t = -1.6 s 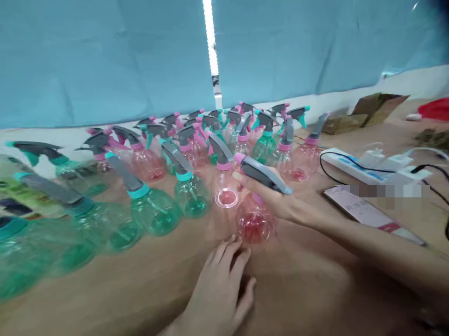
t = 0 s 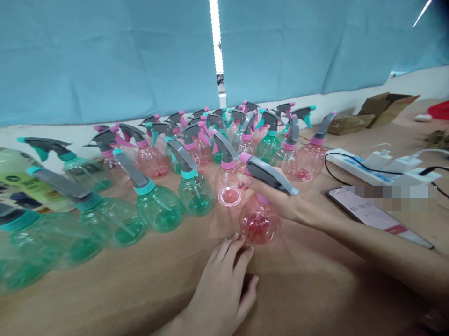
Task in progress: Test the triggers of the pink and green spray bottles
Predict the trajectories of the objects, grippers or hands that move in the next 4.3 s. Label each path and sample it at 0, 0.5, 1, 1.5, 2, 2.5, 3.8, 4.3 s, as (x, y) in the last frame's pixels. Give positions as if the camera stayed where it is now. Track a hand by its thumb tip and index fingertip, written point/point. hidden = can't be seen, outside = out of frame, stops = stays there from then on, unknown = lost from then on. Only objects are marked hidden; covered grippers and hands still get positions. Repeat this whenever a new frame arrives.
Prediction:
pink spray bottle: (262, 205) (262, 204) (262, 205) (262, 205) (262, 206) (274, 213) (271, 188) (265, 171)
right hand: (239, 182)/(260, 189) (240, 183)/(255, 188) (240, 186)/(254, 187) (243, 182)/(255, 188) (245, 187)/(249, 185) (248, 185)/(265, 190) (260, 178)/(269, 172) (253, 164)/(261, 165)

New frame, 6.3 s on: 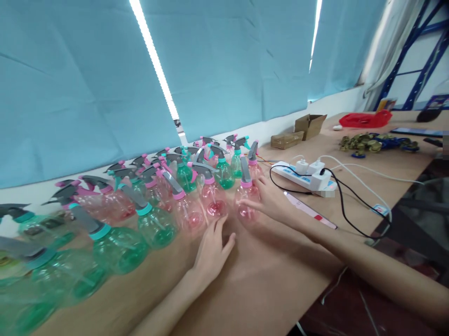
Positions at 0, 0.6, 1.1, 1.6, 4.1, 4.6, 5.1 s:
pink spray bottle: (211, 193) (211, 193) (211, 193) (209, 204) (202, 198) stops
pink spray bottle: (247, 195) (242, 195) (240, 200) (243, 199) (160, 250) (179, 242) (205, 235)
left hand: (230, 233)/(228, 217) (224, 235)/(227, 224) (216, 168)/(212, 158) (221, 177)/(218, 181) (213, 284)/(209, 251) (216, 287)/(210, 254) (217, 288)/(211, 255)
right hand: (241, 201)/(247, 188) (237, 197)/(242, 180) (237, 202)/(244, 189) (240, 202)/(244, 188) (192, 225)/(199, 231) (207, 216)/(202, 215) (225, 209)/(225, 205)

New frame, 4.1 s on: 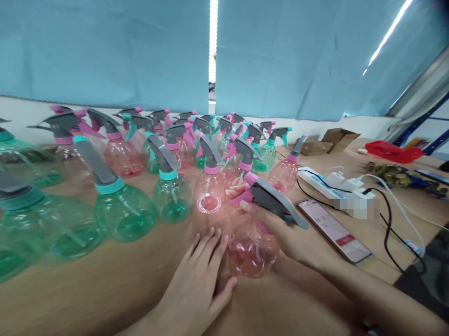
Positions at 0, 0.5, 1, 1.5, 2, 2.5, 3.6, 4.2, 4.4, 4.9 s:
pink spray bottle: (257, 235) (260, 227) (270, 226) (272, 226) (268, 225) (268, 226) hidden (268, 228) stops
right hand: (246, 206)/(245, 215) (254, 200)/(243, 197) (271, 198)/(265, 192) (271, 198)/(267, 202) (264, 201)/(257, 204) (263, 199)/(254, 189) unknown

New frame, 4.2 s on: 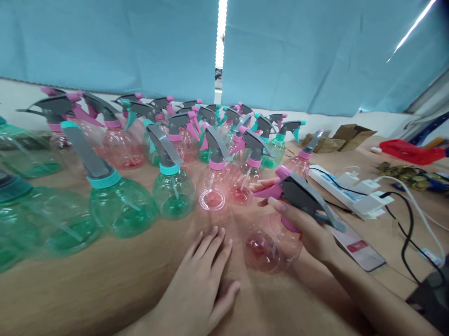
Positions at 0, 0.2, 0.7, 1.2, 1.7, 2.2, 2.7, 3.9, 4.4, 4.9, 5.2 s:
pink spray bottle: (279, 232) (279, 233) (279, 232) (281, 233) (282, 233) (278, 232) (278, 233) (281, 235) (290, 237) (293, 186) (285, 175)
right hand: (272, 203)/(265, 200) (274, 204)/(266, 205) (272, 204)/(267, 205) (276, 201)/(268, 201) (277, 200)/(270, 205) (275, 202)/(269, 207) (274, 201)/(268, 206) (273, 209)/(267, 202) (293, 236)/(292, 219) (288, 180)/(291, 177) (279, 170)/(282, 166)

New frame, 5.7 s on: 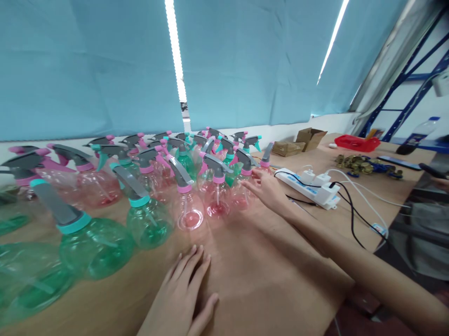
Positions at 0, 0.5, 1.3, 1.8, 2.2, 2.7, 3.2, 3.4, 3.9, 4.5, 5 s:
pink spray bottle: (264, 167) (263, 175) (250, 244) (216, 280) (218, 282) (217, 286) (259, 253) (253, 254) (245, 257) (243, 259) (248, 256)
left hand: (214, 295)/(212, 257) (213, 295)/(213, 257) (215, 295)/(212, 252) (228, 322)/(213, 253) outside/(213, 253) (218, 313)/(209, 261) (214, 304)/(211, 266) stops
right hand: (241, 182)/(244, 173) (260, 167)/(269, 162) (260, 237)/(254, 233) (197, 282)/(203, 246) (191, 257)/(199, 254) (206, 237)/(207, 245) (253, 217)/(244, 208) (246, 221)/(240, 210) (235, 223)/(232, 217) (232, 223)/(237, 233) (238, 226)/(232, 216)

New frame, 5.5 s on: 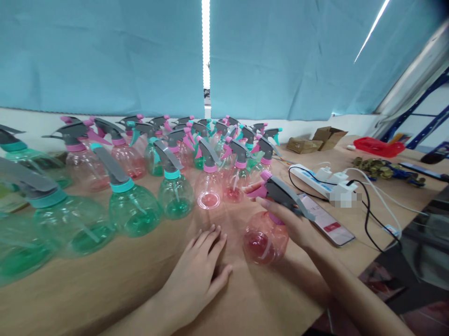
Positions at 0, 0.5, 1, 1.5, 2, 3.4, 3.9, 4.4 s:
right hand: (259, 202)/(254, 192) (262, 203)/(255, 195) (262, 203)/(257, 203) (258, 200)/(251, 190) (260, 199)/(256, 202) (262, 200)/(257, 199) (260, 199)/(254, 198) (260, 200)/(255, 202)

